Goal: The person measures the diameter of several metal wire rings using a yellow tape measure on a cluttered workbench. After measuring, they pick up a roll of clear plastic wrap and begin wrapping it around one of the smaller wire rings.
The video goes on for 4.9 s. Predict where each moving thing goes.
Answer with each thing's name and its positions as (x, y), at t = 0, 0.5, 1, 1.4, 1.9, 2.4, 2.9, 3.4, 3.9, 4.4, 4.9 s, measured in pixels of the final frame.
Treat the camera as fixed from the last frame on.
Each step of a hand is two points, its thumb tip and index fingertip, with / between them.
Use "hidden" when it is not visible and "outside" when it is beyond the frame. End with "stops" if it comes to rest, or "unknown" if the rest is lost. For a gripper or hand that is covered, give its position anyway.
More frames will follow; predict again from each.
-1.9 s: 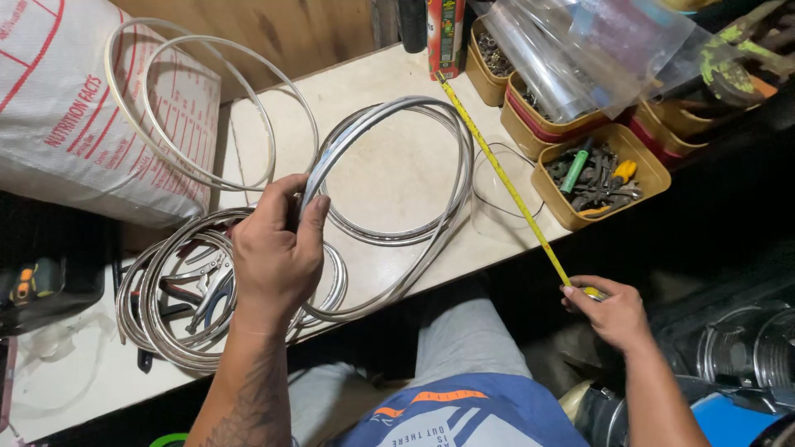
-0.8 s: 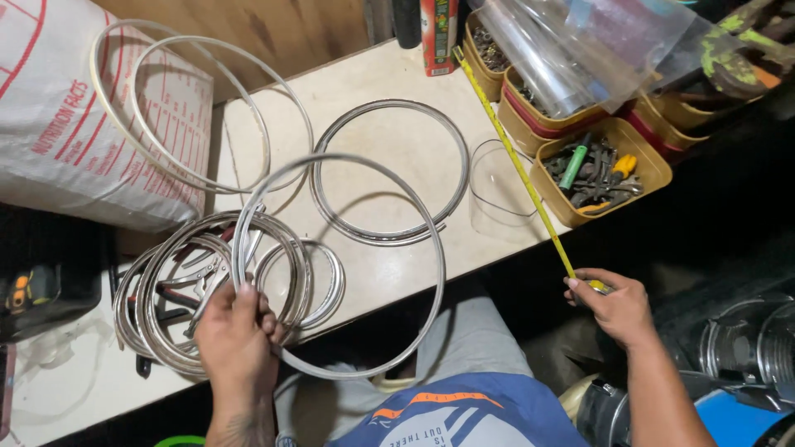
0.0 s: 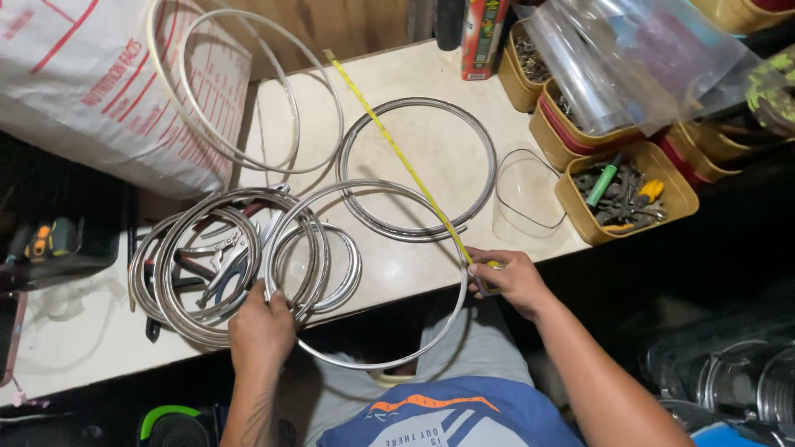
yellow tape measure: (488, 269) (489, 271) (516, 277) (528, 281) (539, 284) (529, 285) (511, 282) (510, 281) (511, 281) (579, 289) (605, 304)
bunch of bright silver wire rings: (366, 274) (371, 277) (372, 277) (372, 276) (372, 277) (371, 276) (372, 275) (369, 274) (368, 273) (375, 231) (387, 125)
left hand: (278, 294)/(261, 282) (280, 300)/(276, 295) (280, 306)/(275, 300) (285, 306)/(273, 298) (284, 307)/(273, 294) (282, 309)/(272, 294) (286, 308)/(274, 292) (284, 306)/(270, 291) (283, 304)/(268, 291) (286, 240)/(276, 224) (311, 130)/(307, 126)
right hand: (470, 270)/(465, 264) (470, 270)/(471, 264) (499, 284)/(496, 272) (516, 288)/(511, 278) (526, 291)/(521, 281) (519, 293)/(514, 285) (500, 291)/(495, 281) (498, 288)/(496, 283) (499, 287)/(497, 281) (562, 285)/(559, 277) (585, 294)/(586, 286)

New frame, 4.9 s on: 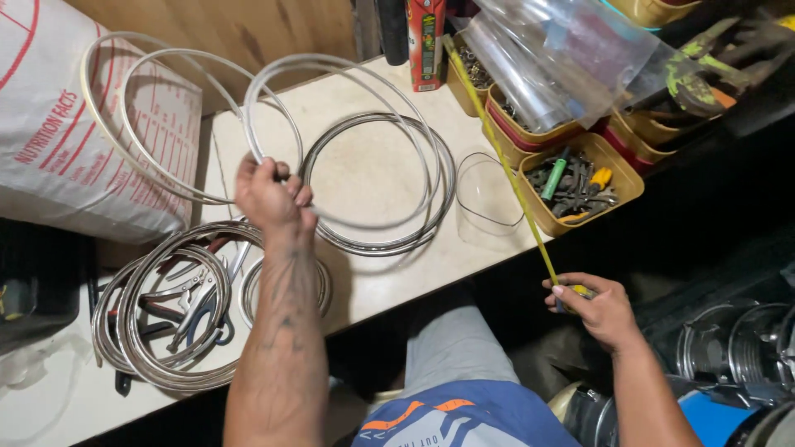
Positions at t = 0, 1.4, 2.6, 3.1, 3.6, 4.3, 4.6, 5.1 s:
yellow tape measure: (573, 293) (551, 302) (549, 295) (567, 311) (561, 298) (475, 256) (490, 261) (488, 259)
bunch of bright silver wire rings: (342, 147) (233, 56) (376, 163) stops
thin cream wire ring: (211, 125) (211, 125) (211, 125) (218, 114) (299, 159) (349, 212) (346, 214) (345, 207)
left hand: (264, 160)/(260, 157) (180, 64)/(189, 85) (225, 177)/(203, 184) (179, 162)/(173, 165) (272, 197)/(269, 194) (300, 295)/(267, 273) stops
right hand: (553, 286)/(554, 278) (535, 299)/(531, 293) (534, 290)/(530, 287) (551, 303)/(547, 300) (546, 296)/(543, 289) (460, 260)/(459, 255) (478, 266)/(480, 256) (475, 263)/(476, 253)

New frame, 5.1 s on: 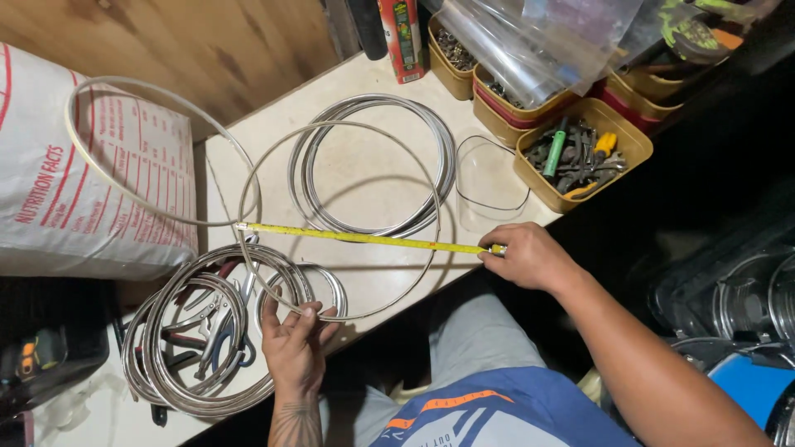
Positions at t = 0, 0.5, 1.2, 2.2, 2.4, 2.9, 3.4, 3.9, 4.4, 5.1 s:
yellow tape measure: (496, 250) (496, 251) (510, 251) (507, 251) (507, 250) (508, 250) (517, 250) (523, 279) stops
thin cream wire ring: (340, 220) (336, 220) (339, 223) (339, 220) (340, 220) (340, 220) (248, 189) (152, 136) (158, 143) (153, 160)
left hand: (310, 310)/(277, 292) (307, 309)/(272, 290) (309, 310)/(275, 291) (307, 314)/(273, 288) (307, 313)/(274, 288) (307, 314)/(272, 287) (245, 282)/(191, 273) (162, 201)/(111, 180) (149, 202)/(108, 182) (303, 219)/(294, 228)
right hand: (482, 256)/(483, 245) (482, 257)/(481, 247) (495, 256)/(494, 246) (492, 255)/(491, 247) (492, 255)/(492, 247) (491, 255)/(492, 247) (499, 254)/(499, 245) (506, 282)/(502, 275) stops

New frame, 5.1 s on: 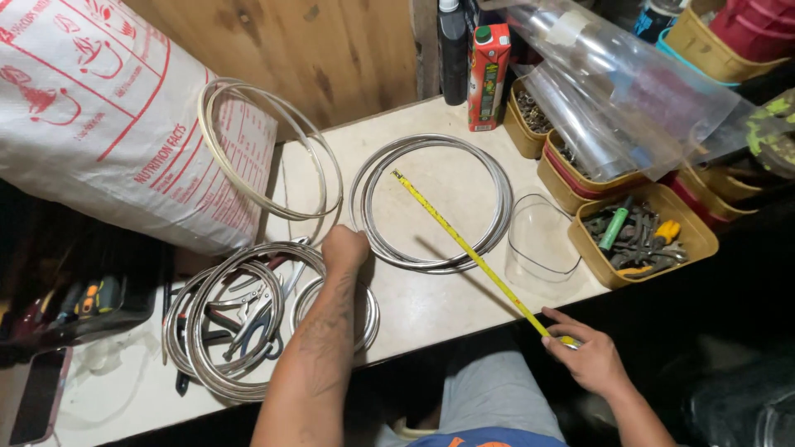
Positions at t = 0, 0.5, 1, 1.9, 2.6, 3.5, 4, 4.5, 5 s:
yellow tape measure: (564, 341) (564, 344) (568, 345) (566, 349) (569, 349) (567, 351) (620, 343) (617, 351) (610, 355)
bunch of bright silver wire rings: (429, 200) (424, 197) (386, 144) (270, 146) (266, 157) stops
dark steel wire ring: (439, 204) (439, 204) (439, 204) (439, 204) (439, 204) (437, 212) (429, 206) (435, 212) (434, 221)
silver steel wire ring: (439, 206) (439, 206) (439, 206) (439, 206) (439, 206) (439, 206) (432, 222) (440, 223) (433, 229)
left hand: (361, 233)/(349, 239) (356, 225)/(364, 228) (325, 130)/(339, 141) (210, 123)/(195, 117) (210, 140)/(183, 137) (376, 238)/(369, 236) (361, 214)/(357, 213) (370, 232)/(359, 228) (364, 247)/(356, 249)
right hand: (546, 340)/(543, 335) (546, 341)/(542, 338) (548, 341)/(545, 341) (548, 346)/(544, 345) (550, 346)/(547, 347) (549, 344)/(547, 345) (605, 330)/(603, 328) (601, 338)/(599, 330) (594, 343)/(592, 339)

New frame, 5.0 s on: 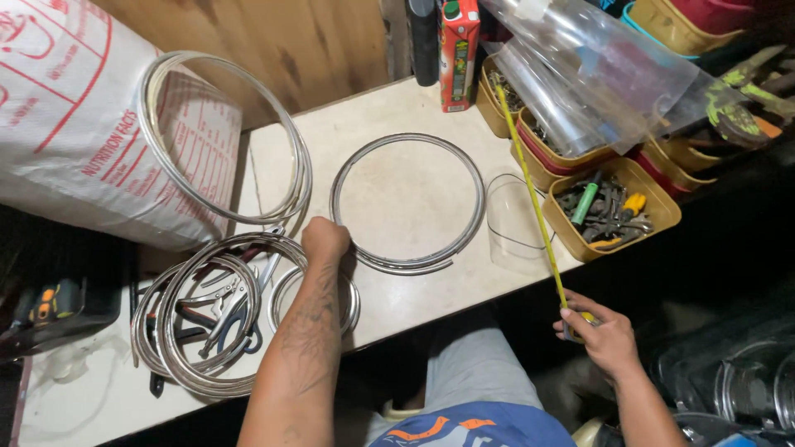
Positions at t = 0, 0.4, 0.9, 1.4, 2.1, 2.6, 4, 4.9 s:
yellow tape measure: (579, 322) (579, 326) (575, 324) (578, 323) (550, 318) (526, 323) (576, 310) (566, 313)
dark steel wire ring: (407, 201) (407, 195) (392, 194) (413, 166) (399, 272) (400, 274) (383, 173) (328, 89)
left hand: (337, 231)/(330, 233) (348, 220)/(348, 228) (321, 206)/(312, 203) (320, 182)/(333, 178) (308, 279)/(319, 277) (309, 282)/(318, 282) (288, 194)/(302, 186) (229, 132)/(247, 124)
right hand: (564, 311)/(563, 308) (565, 315)/(564, 311) (562, 312)/(560, 308) (563, 312)/(561, 300) (531, 319)/(532, 310) (510, 325)/(512, 316) (552, 305)/(554, 297) (547, 315)/(546, 309)

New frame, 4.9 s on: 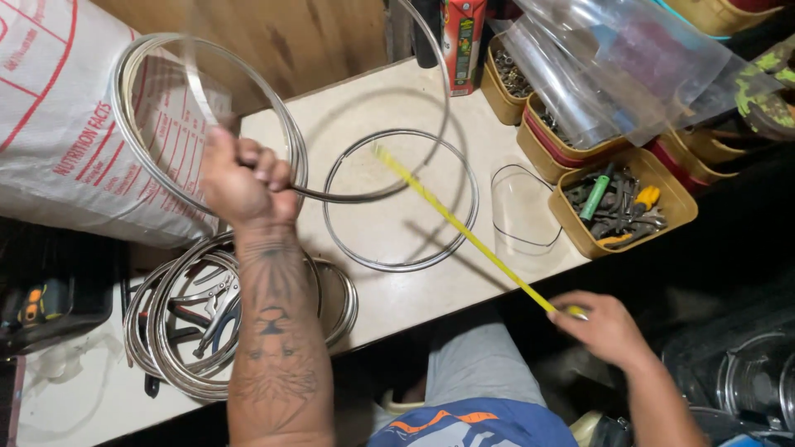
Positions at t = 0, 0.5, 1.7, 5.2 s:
yellow tape measure: (574, 313) (549, 294) (499, 264) (500, 279)
dark steel wire ring: (319, 81) (109, 83) (161, 114) (165, 131)
left hand: (213, 129)/(232, 120) outside outside/(1, 251) (87, 365)/(27, 365)
right hand: (554, 314)/(553, 307) (528, 297)/(529, 290) (489, 270)/(496, 270) (490, 282)/(493, 274)

